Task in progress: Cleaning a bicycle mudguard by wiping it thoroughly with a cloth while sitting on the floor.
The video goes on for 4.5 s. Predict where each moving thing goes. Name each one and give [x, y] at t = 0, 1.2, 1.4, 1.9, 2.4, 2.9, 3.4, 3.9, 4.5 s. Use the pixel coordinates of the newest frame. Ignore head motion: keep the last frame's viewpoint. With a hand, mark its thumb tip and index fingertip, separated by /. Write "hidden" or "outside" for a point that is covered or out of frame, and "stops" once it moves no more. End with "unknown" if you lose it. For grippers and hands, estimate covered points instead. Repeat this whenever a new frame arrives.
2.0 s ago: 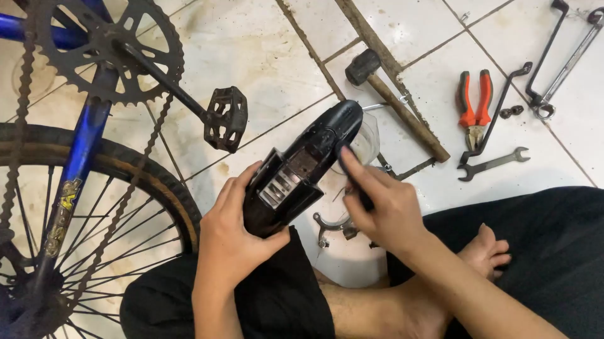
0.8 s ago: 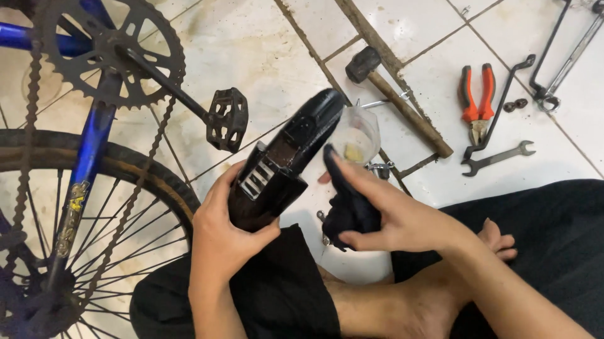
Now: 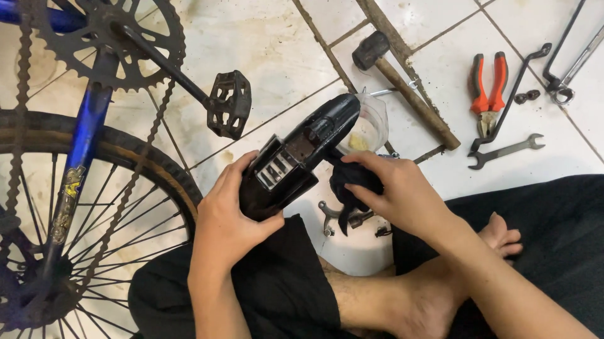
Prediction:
black plastic bicycle mudguard: [294, 158] [294, 161] [299, 165] [325, 170] [333, 178] [351, 187] [348, 194] [340, 188] [344, 204]
dark cleaning cloth: [351, 186] [396, 192] [384, 191] [371, 187] [356, 215] [360, 230] [362, 236] [368, 228] [378, 235]
left hand: [278, 217]/[256, 154] [276, 225]/[253, 156] [283, 231]/[262, 159] [297, 226]/[280, 157] [305, 227]/[281, 161] [327, 235]/[297, 164] [328, 214]/[296, 164] [311, 196]/[291, 163] [303, 198]/[312, 171]
right hand: [355, 190]/[347, 160] [425, 174]/[428, 171] [398, 175]/[405, 163] [352, 197]/[364, 173] [361, 205]/[372, 192] [375, 216]/[364, 191] [371, 223]/[354, 197] [361, 216]/[351, 178] [372, 219]/[360, 201]

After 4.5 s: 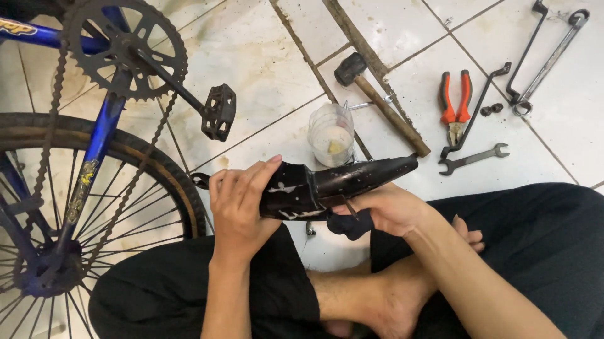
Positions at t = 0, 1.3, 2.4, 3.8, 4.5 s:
black plastic bicycle mudguard: [311, 188] [311, 160] [303, 169] [328, 171] [308, 175]
dark cleaning cloth: [349, 223] [357, 188] [370, 174] [392, 170] [373, 158]
left hand: [278, 184]/[280, 156] [290, 199]/[270, 145] [283, 210]/[269, 149] [302, 210]/[293, 151] [304, 199]/[285, 150]
right hand: [344, 209]/[334, 192] [354, 157]/[384, 110] [348, 164]/[394, 139] [441, 109]/[415, 125] [373, 156]/[370, 142]

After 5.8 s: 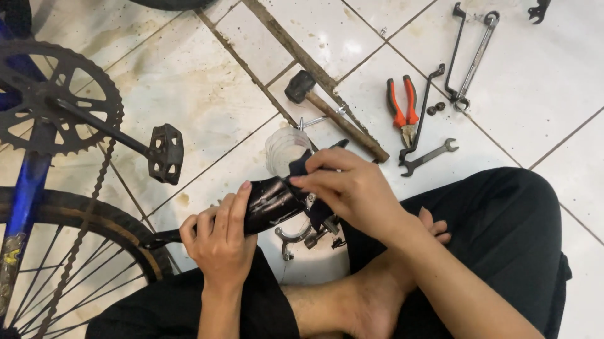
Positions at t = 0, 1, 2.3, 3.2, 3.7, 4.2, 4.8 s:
black plastic bicycle mudguard: [269, 205] [269, 202] [256, 183] [256, 186] [240, 193] [220, 209] [177, 222]
dark cleaning cloth: [316, 186] [341, 185] [300, 204] [316, 199] [294, 209] [283, 218] [239, 233]
left hand: [240, 210]/[246, 184] [255, 218]/[237, 181] [274, 227]/[252, 187] [281, 228]/[262, 207] [279, 234]/[266, 209] [212, 233]/[204, 194] [201, 219]/[181, 193]
right hand: [307, 189]/[297, 183] [343, 148]/[338, 135] [287, 203]/[286, 194] [281, 207]/[282, 203] [273, 209]/[269, 204] [255, 216]/[256, 212] [221, 223]/[223, 220]

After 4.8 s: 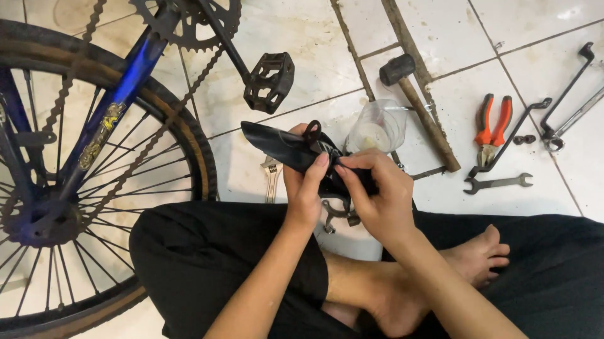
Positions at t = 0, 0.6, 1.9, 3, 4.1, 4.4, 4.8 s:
black plastic bicycle mudguard: [300, 153] [287, 153] [299, 154] [275, 168] [279, 170] [255, 162] [265, 158]
dark cleaning cloth: [357, 181] [365, 179] [380, 182] [383, 192] [391, 188] [386, 195] [389, 188]
left hand: [326, 157]/[310, 128] [308, 148]/[292, 128] [316, 159]/[310, 130] [243, 162]/[266, 128] [230, 165]/[246, 126] [198, 163]/[209, 122] [211, 158]/[222, 119]
right hand: [342, 166]/[346, 164] [331, 173]/[334, 172] [316, 177]/[345, 174] [341, 221]/[361, 203] [342, 204]/[366, 195] [363, 193]/[383, 189] [359, 190]/[378, 185]

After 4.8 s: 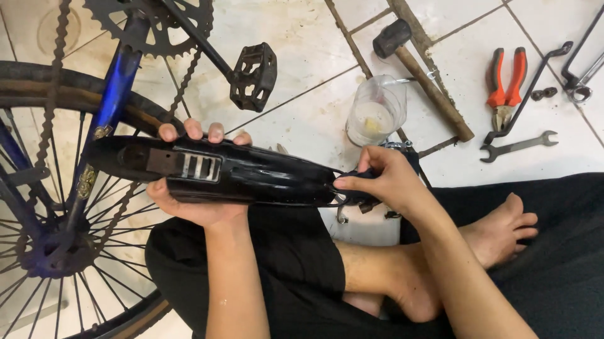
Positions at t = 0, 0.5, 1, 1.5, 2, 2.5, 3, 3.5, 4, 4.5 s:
black plastic bicycle mudguard: [222, 171] [244, 170] [267, 167] [278, 165] [299, 170] [306, 166] [252, 170] [251, 182] [264, 206] [271, 179]
dark cleaning cloth: [373, 181] [379, 175] [387, 177] [386, 178] [387, 174] [390, 177] [373, 179] [374, 177] [362, 178] [362, 175]
left hand: [157, 182]/[167, 138] [196, 173]/[201, 145] [256, 162]/[252, 137] [258, 138]/[265, 143] [296, 144]/[277, 144] [301, 141]/[281, 144] [200, 139]/[212, 148] [196, 140]/[214, 142] [190, 158]/[229, 120] [232, 164]/[285, 101]
right hand: [340, 187]/[361, 179] [324, 195]/[352, 182] [312, 212]/[340, 193] [324, 207]/[348, 186] [328, 199]/[358, 181] [321, 204]/[351, 186] [350, 183]/[373, 174] [325, 210]/[317, 202] [315, 204]/[308, 198] [332, 179]/[333, 172]

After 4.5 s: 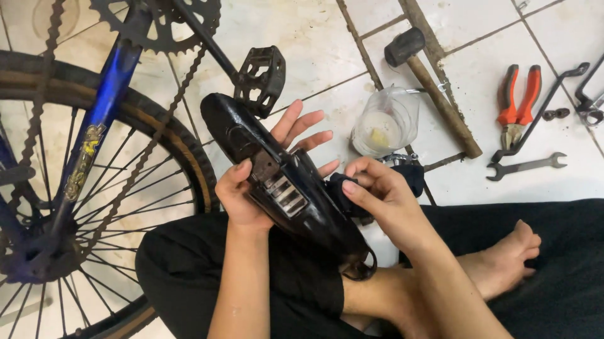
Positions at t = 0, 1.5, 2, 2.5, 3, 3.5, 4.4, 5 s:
black plastic bicycle mudguard: [285, 186] [324, 165] [329, 178] [322, 175] [328, 169] [330, 165] [328, 160] [331, 175]
dark cleaning cloth: [377, 186] [403, 188] [379, 190] [373, 194] [374, 191] [365, 212] [349, 208] [347, 215]
left hand: [248, 169]/[302, 104] [308, 155]/[307, 126] [320, 190]/[318, 145] [329, 208]/[316, 145] [348, 224]/[322, 171] [340, 213]/[320, 172] [333, 211]/[313, 165] [299, 182]/[325, 169]
right hand: [346, 188]/[346, 181] [342, 212]/[338, 197] [362, 218]/[337, 205] [360, 216]/[333, 196] [348, 211]/[331, 197] [346, 209]/[333, 193] [335, 194]/[328, 180] [340, 204]/[335, 188]

